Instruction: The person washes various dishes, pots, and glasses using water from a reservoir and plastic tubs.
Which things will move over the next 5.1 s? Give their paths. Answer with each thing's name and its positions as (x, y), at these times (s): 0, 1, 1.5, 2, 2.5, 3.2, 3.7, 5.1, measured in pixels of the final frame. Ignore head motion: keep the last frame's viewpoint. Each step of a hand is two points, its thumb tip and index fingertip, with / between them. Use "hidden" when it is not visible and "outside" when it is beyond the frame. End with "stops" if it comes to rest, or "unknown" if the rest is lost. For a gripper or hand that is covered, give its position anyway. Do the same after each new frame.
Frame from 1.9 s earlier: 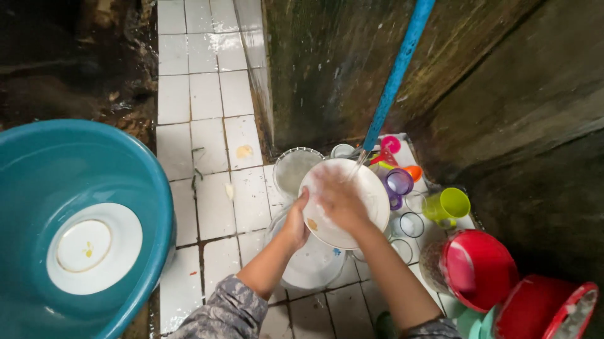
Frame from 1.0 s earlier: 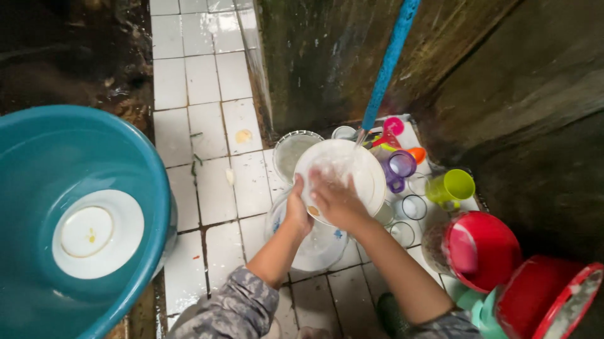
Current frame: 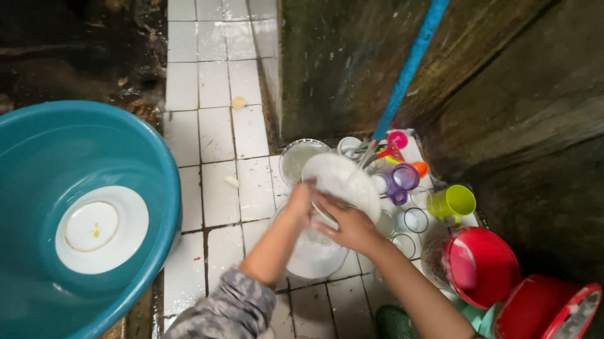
white deep plate: (342, 191) (35, 259) (105, 280) (90, 293) (29, 237) stops
white bowl with blue flowers: (311, 244) (311, 244) (311, 244) (311, 244) (311, 244) (311, 225) (319, 183) (321, 203)
left hand: (312, 177)/(317, 178) (85, 236)/(64, 224) (123, 270)/(91, 274) (116, 272)/(89, 275) (251, 172)/(251, 155) (273, 199)/(273, 196) (276, 184)/(277, 182) (316, 166)/(325, 171)
right hand: (322, 214)/(320, 188) (143, 209)/(164, 174) (158, 255)/(186, 233) (156, 252)/(178, 234) (260, 175)/(259, 164) (314, 260)/(304, 244) (346, 171)/(342, 174) (328, 160)/(333, 139)

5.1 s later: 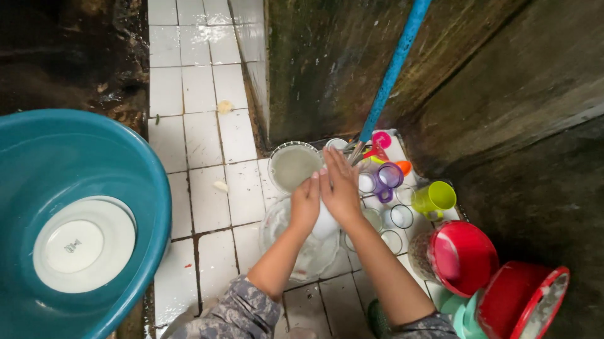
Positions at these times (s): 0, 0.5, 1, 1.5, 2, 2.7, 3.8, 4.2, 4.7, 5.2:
white bowl with blue flowers: (325, 209) (339, 176) (338, 181) (328, 181) (332, 182) (392, 179) (360, 206) (332, 193) (333, 177) (329, 181)
left hand: (317, 176)/(324, 180) (308, 164)/(317, 168) (297, 155)/(313, 160) (290, 158)/(306, 161) (287, 160)/(304, 161) (340, 164)/(348, 172) (326, 185)/(337, 188) (310, 177)/(314, 167) (303, 180)/(308, 170) (289, 173)/(306, 175)
right hand: (328, 170)/(331, 151) (318, 190)/(318, 165) (367, 187)/(369, 169) (335, 193)/(334, 169) (346, 196)/(345, 178) (419, 177)/(420, 163) (440, 161)/(414, 157) (371, 175)/(360, 176) (368, 174)/(364, 166) (314, 204)/(312, 178)

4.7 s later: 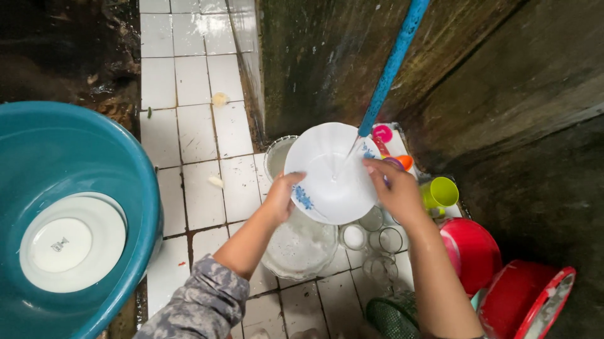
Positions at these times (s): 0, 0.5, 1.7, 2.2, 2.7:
white bowl with blue flowers: (333, 173) (329, 177) (329, 179) (337, 188) (338, 191)
left hand: (303, 176)/(308, 167) (288, 169)/(306, 171) (289, 170)/(302, 171) (294, 178)/(312, 179) (295, 179)/(314, 184)
right hand: (369, 171)/(365, 162) (314, 200)/(312, 174) (340, 204)/(355, 184) (313, 200)/(307, 174) (317, 196)/(316, 172)

